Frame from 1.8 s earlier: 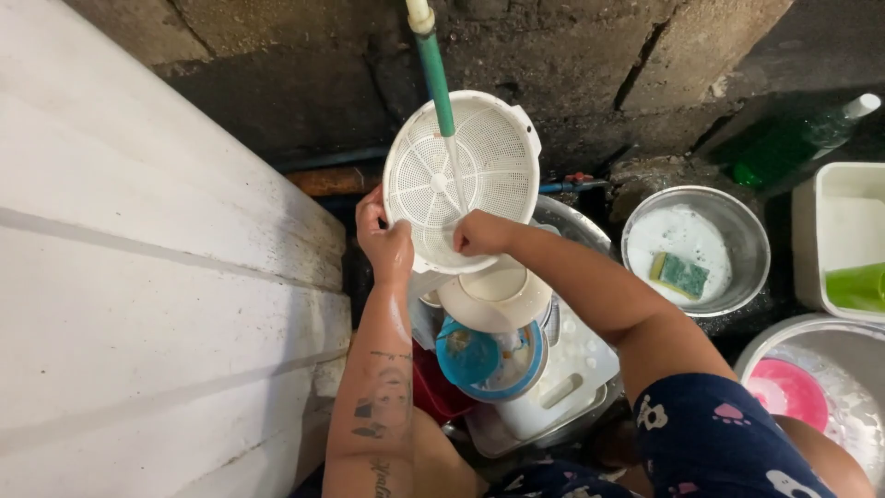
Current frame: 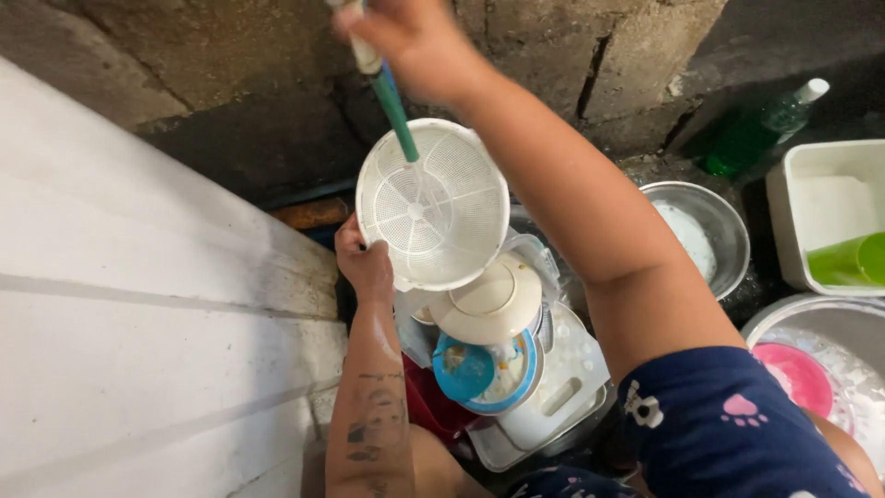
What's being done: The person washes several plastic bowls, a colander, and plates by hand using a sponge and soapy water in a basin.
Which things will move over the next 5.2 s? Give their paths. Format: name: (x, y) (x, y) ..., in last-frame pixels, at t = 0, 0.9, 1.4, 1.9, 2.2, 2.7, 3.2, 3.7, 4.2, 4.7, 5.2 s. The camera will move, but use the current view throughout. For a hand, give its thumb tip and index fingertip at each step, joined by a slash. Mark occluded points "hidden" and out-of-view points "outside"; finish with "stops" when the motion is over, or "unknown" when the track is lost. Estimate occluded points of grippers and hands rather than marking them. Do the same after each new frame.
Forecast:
white plastic colander: (431, 205) (539, 279) (579, 322) (549, 333) (533, 335) (554, 338) (564, 343) (538, 337) (555, 334) (556, 327) (546, 332)
green and yellow sponge: hidden (670, 251) (538, 290) (553, 250) (521, 270) (508, 340) (572, 247) (530, 275) (573, 260) (487, 319) (560, 235)
white plastic faucet handle: (346, 8) outside outside stops
left hand: (380, 245)/(373, 250) (467, 311)/(457, 274) (508, 328)/(502, 291) (482, 354)/(484, 338) (484, 364)/(487, 356) (496, 344)/(483, 312) (504, 341)/(518, 311) (495, 339)/(506, 311) (506, 339)/(495, 334) (495, 321)/(487, 303) (493, 329)/(508, 300)
right hand: (320, 54)/(311, 7) (664, 273)/(655, 229) (512, 306)/(528, 261) (529, 228)/(530, 232) (508, 240)/(517, 240) (477, 313)/(502, 291) (545, 235)/(550, 246) (505, 264)/(526, 261) (547, 248)/(546, 262) (461, 321)/(484, 320) (540, 229)/(546, 232)

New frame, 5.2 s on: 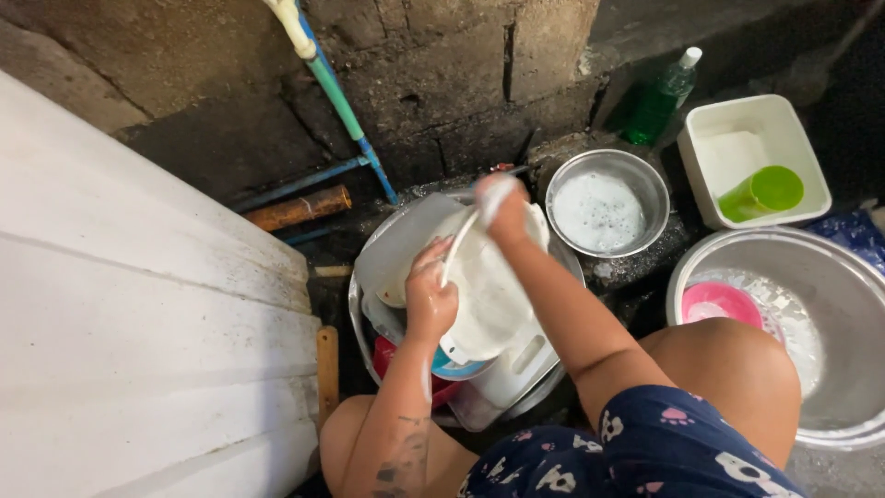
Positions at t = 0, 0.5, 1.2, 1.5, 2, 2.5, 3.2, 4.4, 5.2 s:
white plastic colander: (489, 281) (489, 280) (505, 264) (528, 280) (500, 289) (508, 282) (510, 300) (523, 293) (526, 290)
green and yellow sponge: (494, 198) (576, 201) (608, 197) stops
left hand: (444, 286)/(453, 257) (441, 288)/(452, 267) (455, 283)/(460, 262) (466, 292)/(465, 259) (458, 306)/(469, 284) (450, 302)/(438, 315) (462, 302)/(471, 278) (463, 293)/(466, 258) (459, 287)/(453, 290)
right hand: (476, 195)/(483, 200) (603, 169)/(580, 182) (612, 203)/(607, 200) (461, 245)/(459, 237) (516, 193)/(514, 194) (523, 168)/(526, 181) (501, 201)/(498, 207) (487, 214)/(487, 222) (503, 205)/(513, 208)

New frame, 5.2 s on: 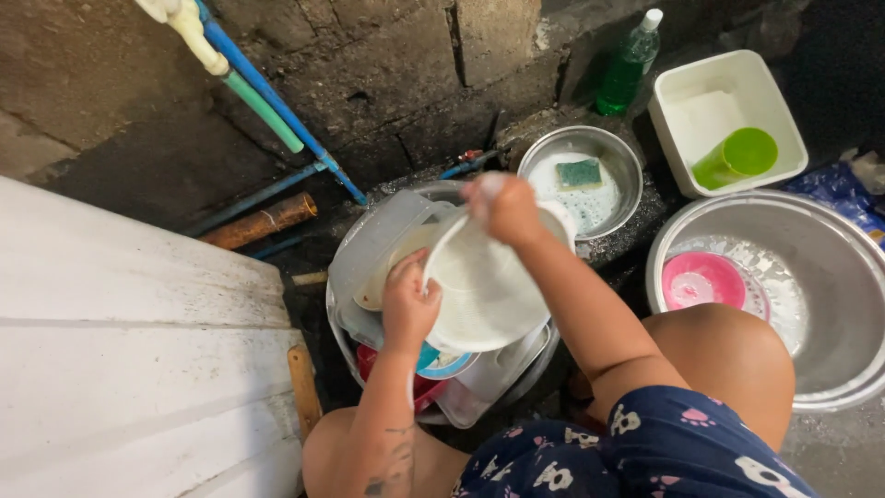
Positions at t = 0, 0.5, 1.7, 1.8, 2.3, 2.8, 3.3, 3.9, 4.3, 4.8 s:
white plastic colander: (495, 277) (501, 266) (499, 297) (503, 303) (494, 290) (489, 247) (480, 230) (507, 257) (489, 259) (470, 243)
steel wool scrubber: hidden hidden hidden hidden hidden (565, 198) (577, 191) (464, 200) (448, 205) (426, 219)
left hand: (429, 281)/(423, 284) (439, 289)/(443, 269) (447, 292)/(427, 302) (447, 292)/(435, 297) (446, 292)/(443, 290) (433, 260)/(430, 246) (433, 256)/(430, 238) (446, 285)/(444, 248) (429, 296)/(427, 259) (420, 287)/(412, 247)
right hand: (465, 193)/(476, 194) (466, 180)/(476, 196) (468, 186)/(473, 190) (439, 223)/(447, 224) (472, 194)/(473, 196) (565, 160)/(572, 166) (579, 193)/(585, 182) (454, 203)/(484, 196) (450, 232)/(446, 212) (436, 256)/(413, 229)

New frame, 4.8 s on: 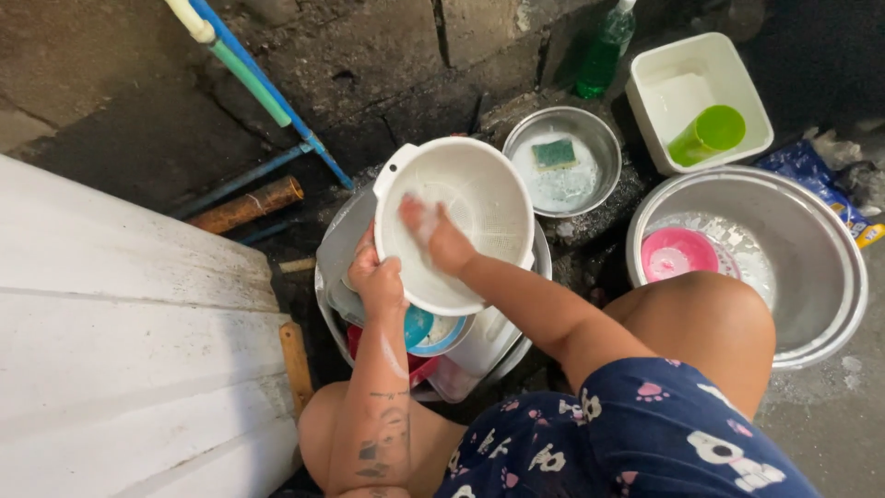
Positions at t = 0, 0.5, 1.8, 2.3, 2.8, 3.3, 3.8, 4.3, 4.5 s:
white plastic colander: (454, 225) (447, 227) (451, 213) (411, 216) (416, 149) (427, 154) (430, 196) (429, 214) (414, 208)
steel wool scrubber: (411, 208) (398, 251) (510, 263) (529, 121) (544, 171) stops
left hand: (406, 269)/(397, 231) (397, 268)/(394, 242) (382, 247)/(363, 232) (333, 251)/(349, 255) (339, 228)/(337, 216) (302, 238)/(295, 225) (308, 245)/(296, 238) (367, 231)/(364, 228) (351, 227)/(343, 220)
right hand: (421, 243)/(398, 217) (415, 290)/(407, 287) (497, 272)/(487, 269) (515, 125)/(527, 108) (503, 157)/(478, 164) (495, 165)/(485, 176) (489, 162)/(482, 176) (496, 206)/(483, 212) (493, 210)/(491, 210)

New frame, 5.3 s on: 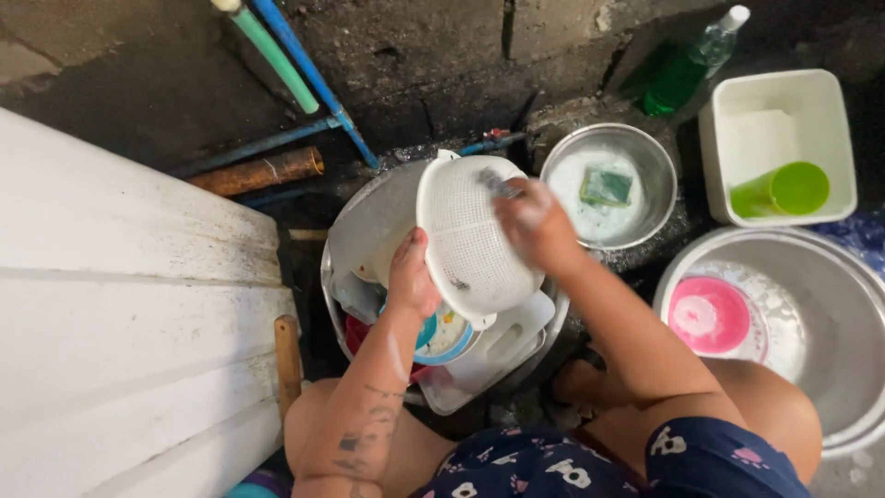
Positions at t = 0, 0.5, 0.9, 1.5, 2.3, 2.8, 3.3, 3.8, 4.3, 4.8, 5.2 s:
white plastic colander: (478, 238) (493, 258) (492, 237) (491, 268) (496, 303) (507, 310) (506, 320) (495, 276) (496, 290) (482, 298) (451, 263)
steel wool scrubber: (496, 187) (464, 310) (447, 308) (467, 238) (465, 246) (469, 243) (472, 240) (476, 238) (472, 244) (463, 238) (485, 223)
left hand: (421, 228)/(434, 226) (433, 250)/(444, 249) (427, 249)/(438, 245) (436, 265)/(441, 259) (468, 302)/(462, 270) (445, 352)/(452, 341) (469, 320)/(444, 317) (440, 264)/(447, 268) (418, 270)/(456, 268) (408, 271)/(413, 281) (372, 253)/(381, 266)
right hand: (503, 211)/(505, 201) (478, 324)/(469, 307) (474, 349)/(450, 325) (465, 285)/(456, 256) (473, 281)/(462, 256) (552, 213)/(544, 196) (513, 243)/(529, 242) (479, 271)/(478, 265) (457, 282)/(460, 285) (491, 265)/(486, 262) (506, 260)/(498, 252)

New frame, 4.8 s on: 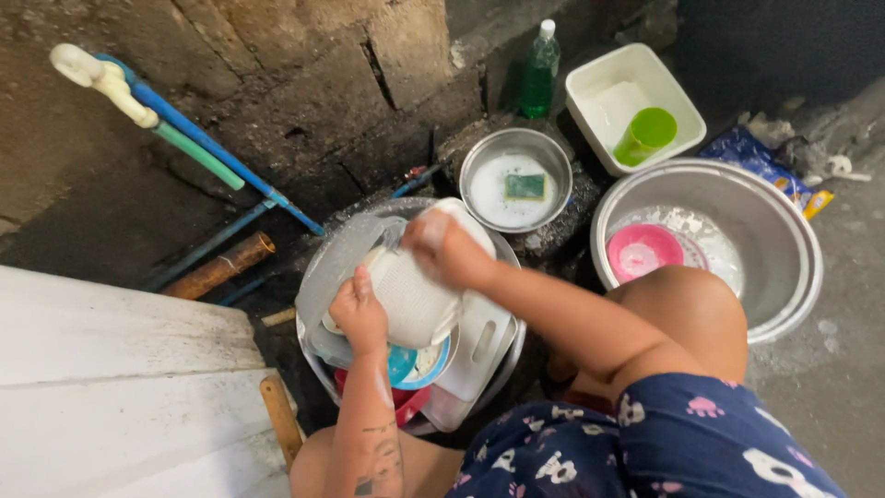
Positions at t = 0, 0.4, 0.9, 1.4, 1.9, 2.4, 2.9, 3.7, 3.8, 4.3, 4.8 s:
white plastic colander: (426, 274) (396, 261) (406, 268) (435, 238) (428, 274) (389, 267) (408, 241) (409, 266) (418, 270) (417, 265) (427, 263)
green and yellow sponge: (524, 187) (524, 187) (516, 165) (463, 159) (431, 203) (460, 183) (358, 283) (413, 218) (424, 198) (450, 192) (476, 210)
steel wool scrubber: (397, 235) (412, 220) (503, 168) stops
left hand: (354, 269)/(364, 281) (324, 272)/(337, 284) (329, 278)/(335, 296) (374, 247)/(380, 252) (361, 267)/(371, 268) (301, 301)/(310, 301) (366, 275)/(363, 274) (371, 261)/(378, 262) (374, 261)/(383, 262) (375, 264)/(384, 268) (390, 262)/(398, 271)
right hand: (418, 238)/(412, 235) (430, 231)/(421, 227) (507, 171)/(519, 157) (458, 173)/(459, 165) (418, 215)/(425, 208) (447, 187)/(440, 185) (355, 298)/(364, 287) (414, 241)/(402, 215) (415, 219)/(412, 194) (464, 152)/(455, 147) (422, 281)/(404, 274)

